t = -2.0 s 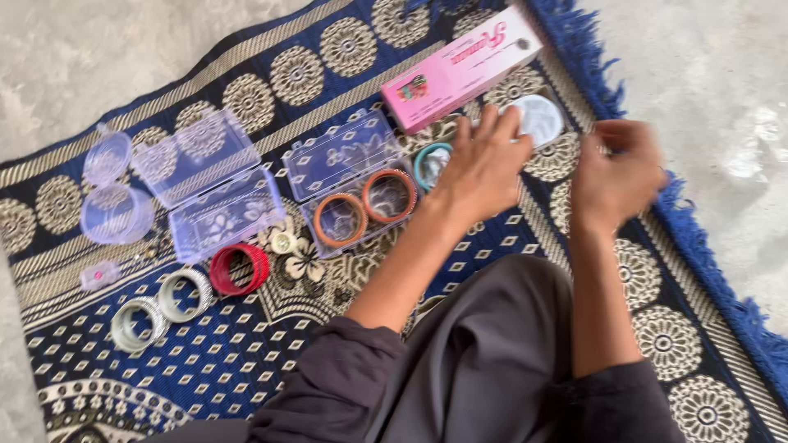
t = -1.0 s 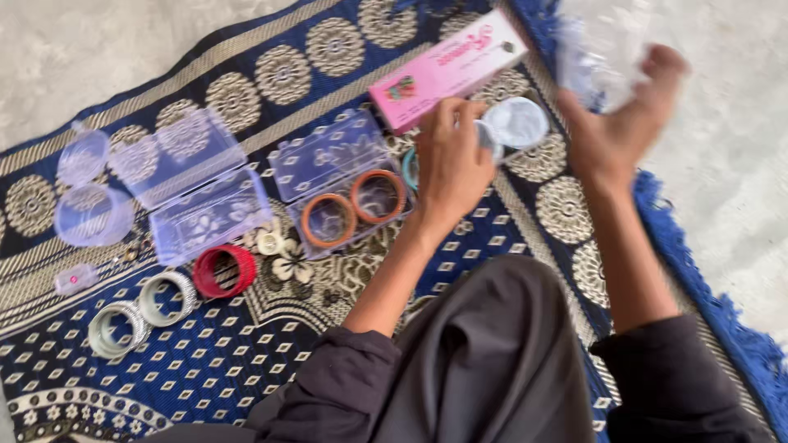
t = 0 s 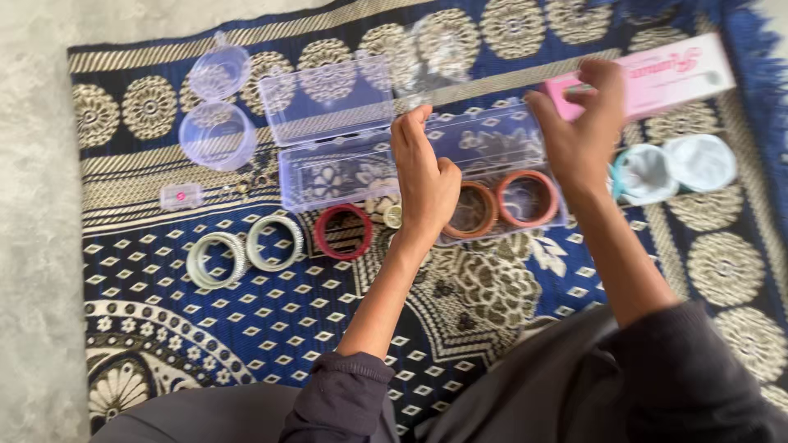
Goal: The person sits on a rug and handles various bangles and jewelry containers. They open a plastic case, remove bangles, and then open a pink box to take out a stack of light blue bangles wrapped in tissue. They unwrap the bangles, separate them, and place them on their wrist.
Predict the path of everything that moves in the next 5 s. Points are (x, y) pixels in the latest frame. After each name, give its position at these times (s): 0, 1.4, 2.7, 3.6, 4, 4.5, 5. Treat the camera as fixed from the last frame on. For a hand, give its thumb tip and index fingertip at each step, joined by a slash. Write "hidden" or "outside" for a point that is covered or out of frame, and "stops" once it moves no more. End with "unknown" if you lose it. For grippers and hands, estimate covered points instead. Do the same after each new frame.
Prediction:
turquoise bangle stack: hidden (588, 177) (589, 174) (630, 179) (608, 172) (588, 168) (664, 203)
small crumpled white tissue: (611, 180) (611, 180) (594, 168) (618, 179) (630, 185) (646, 224) (644, 228)
left hand: (435, 161)/(432, 112) (558, 216)/(558, 190) (578, 212)/(566, 192) (614, 211)/(615, 200) (602, 178)/(600, 174) (576, 189)/(584, 163) (646, 213)/(652, 191)
right hand: (537, 97)/(582, 65) (617, 192)/(602, 196) (613, 194)/(597, 194) (628, 181)/(623, 159) (640, 185)/(641, 173) (682, 204)/(677, 184) (597, 237)/(618, 154)

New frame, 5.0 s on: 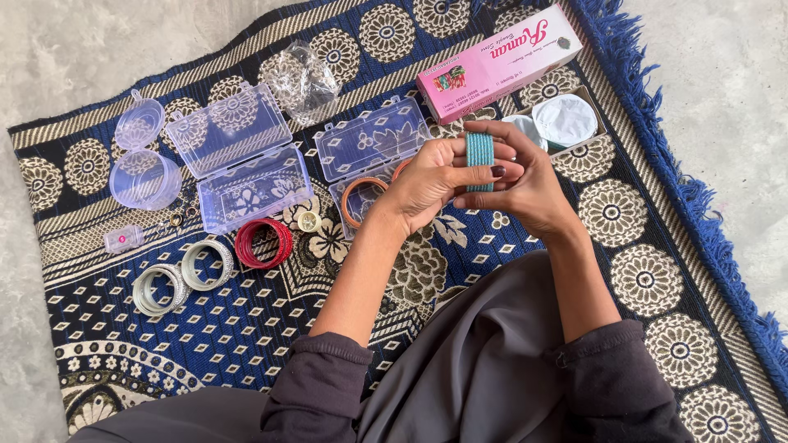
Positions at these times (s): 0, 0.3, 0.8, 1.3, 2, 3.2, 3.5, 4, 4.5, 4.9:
turquoise bangle stack: (479, 161) (494, 148) (466, 156) (467, 159) (480, 163) hidden hidden hidden (438, 169) (438, 168)
large white tissue sheet: (524, 128) (524, 128) (524, 128) (524, 128) (515, 131) (522, 134) (522, 134) (533, 131) (543, 134) (543, 131)
left hand: (493, 173)/(506, 153) (481, 152)/(459, 121) (489, 169)/(476, 135) (485, 189)/(465, 130) (480, 197)/(471, 138) (508, 152)/(469, 130) (494, 140)/(477, 142) (494, 149)/(472, 144) (488, 143)/(476, 139) (485, 140)/(475, 136)
right hand: (461, 204)/(466, 127) (468, 192)/(490, 119) (485, 181)/(512, 102) (500, 164)/(517, 148) (509, 159)/(518, 151) (548, 137)/(552, 134) (551, 137)/(553, 134) (567, 132)/(569, 124) (582, 128)/(577, 131) (556, 132)/(558, 135)

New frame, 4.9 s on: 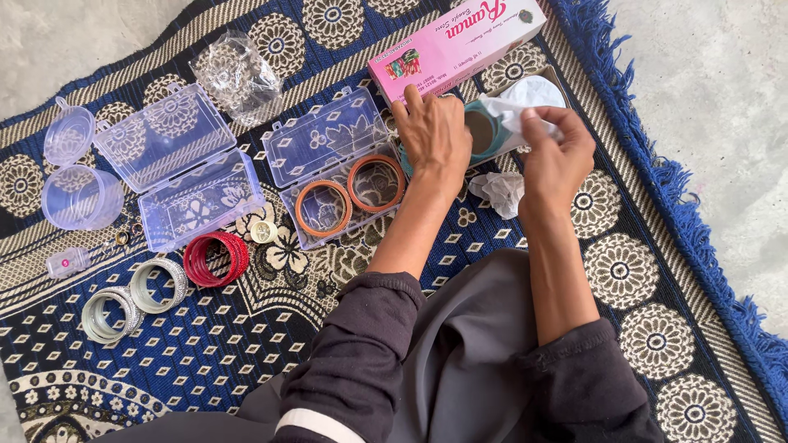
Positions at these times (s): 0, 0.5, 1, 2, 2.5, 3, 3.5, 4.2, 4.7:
turquoise bangle stack: (408, 160) (408, 160) (406, 159) (410, 148) (439, 150) (444, 152) (436, 133) (409, 169) (377, 201)
turquoise bangle stack: (481, 130) (481, 130) (481, 130) (481, 130) (481, 130) (479, 131) (479, 130) (475, 146) (405, 205)
large white tissue sheet: (515, 118) (548, 114) (562, 164) (605, 152) stops
left hand: (456, 126)/(444, 123) (457, 130)/(444, 125) (462, 123)/(447, 124) (475, 139)/(464, 136) (440, 146)/(430, 133) (435, 186)/(433, 164) (449, 152)/(447, 148) (424, 182)/(432, 169) (401, 213)/(402, 196)
right hand: (529, 116)/(531, 118) (596, 119)/(596, 112) (599, 159)/(615, 149) (526, 125)/(529, 125) (496, 131)/(524, 121) (511, 135)/(526, 115) (491, 120)/(530, 107) (472, 140)/(474, 128) (410, 216)/(401, 185)

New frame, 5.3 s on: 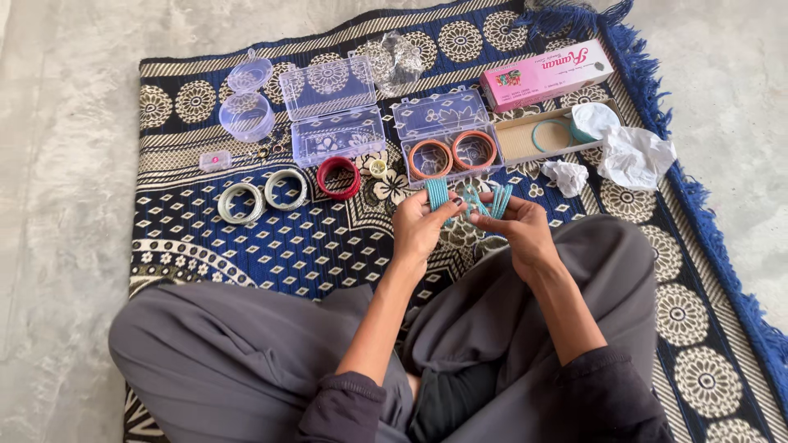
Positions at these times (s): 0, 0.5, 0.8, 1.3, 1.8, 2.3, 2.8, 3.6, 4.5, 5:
turquoise bangle stack: (437, 194) (443, 207) (457, 209) (454, 221) (457, 218) (456, 216) (458, 211) (461, 215) (470, 203) (472, 204)
turquoise bangle stack: (494, 202) (513, 198) (517, 195) (523, 213) (518, 203) (518, 203) (518, 203) (512, 206) (501, 199) (499, 202)
single turquoise bangle: (550, 135) (550, 135) (550, 135) (550, 135) (550, 135) (555, 143) (524, 181) hidden hidden hidden
left hand: (456, 201)/(457, 196) (457, 220)/(456, 211) (476, 224)/(473, 213) (453, 236)/(461, 233) (463, 241)/(467, 231) (468, 245)/(463, 230) (468, 238)/(467, 227) (463, 234)/(468, 236) (478, 225)/(479, 216) (483, 223)/(484, 218)
right hand: (478, 220)/(480, 200) (500, 212)/(499, 204) (506, 214)/(504, 203) (515, 239)/(510, 229) (536, 197)/(535, 194) (541, 165)/(546, 166) (515, 216)/(520, 211) (506, 235)/(509, 223) (497, 222)/(489, 215) (493, 224)/(487, 220)

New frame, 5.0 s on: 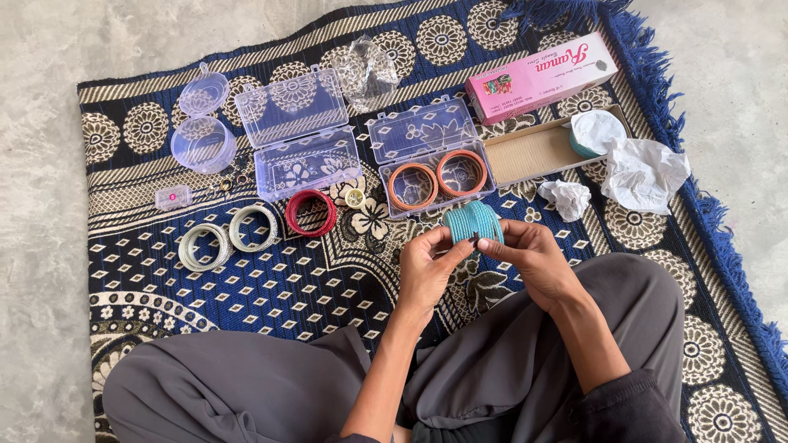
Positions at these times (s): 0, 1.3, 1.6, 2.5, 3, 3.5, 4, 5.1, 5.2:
turquoise bangle stack: (459, 225) (462, 231) (457, 232) (456, 232) (440, 225) stops
left hand: (471, 244)/(473, 238) (461, 244)/(471, 241) (462, 244)/(470, 238) (464, 242)/(467, 241) (456, 238)/(455, 227) (468, 238)/(457, 222) (468, 236)/(455, 220) (460, 238)/(451, 219) (455, 238)/(448, 220)

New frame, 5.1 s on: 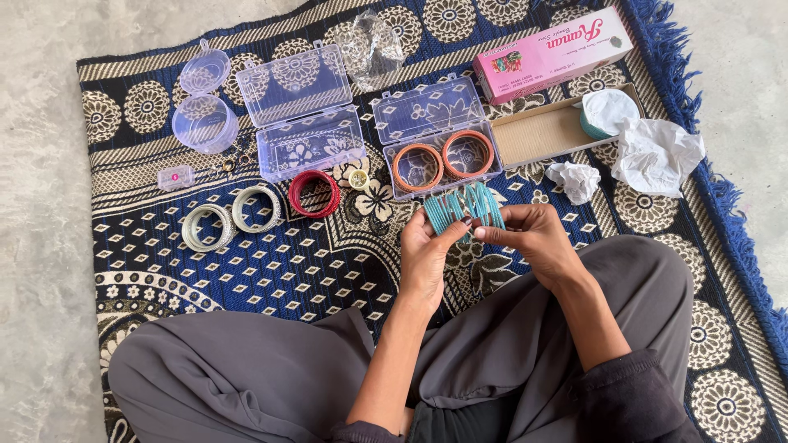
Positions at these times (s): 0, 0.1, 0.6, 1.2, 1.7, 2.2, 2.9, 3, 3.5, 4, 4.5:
turquoise bangle stack: (443, 213) (443, 213) (440, 231) (438, 221) (440, 218) (431, 221) (437, 223) (437, 223) (461, 234) (466, 231) (453, 229)
turquoise bangle stack: (483, 207) (484, 207) (489, 206) (490, 206) (480, 217) (480, 219) (519, 203) (519, 202) (525, 205) stops
left hand: (465, 222)/(456, 203) (461, 223)/(454, 205) (453, 228)/(453, 216) (459, 229)/(457, 215) (467, 224)/(460, 210) (454, 224)/(448, 211) (459, 238)/(456, 218) (462, 237)/(459, 218) (476, 238)/(475, 224) (460, 229)/(441, 214) (453, 225)/(440, 224)
right hand: (480, 235)/(477, 225) (481, 235)/(477, 222) (482, 230)/(479, 222) (482, 232)/(479, 221) (473, 245)/(470, 236) (476, 235)/(473, 231) (502, 230)/(511, 215) (497, 235)/(504, 205) (451, 275)/(450, 205) (453, 257)/(453, 205) (452, 251)/(443, 194)

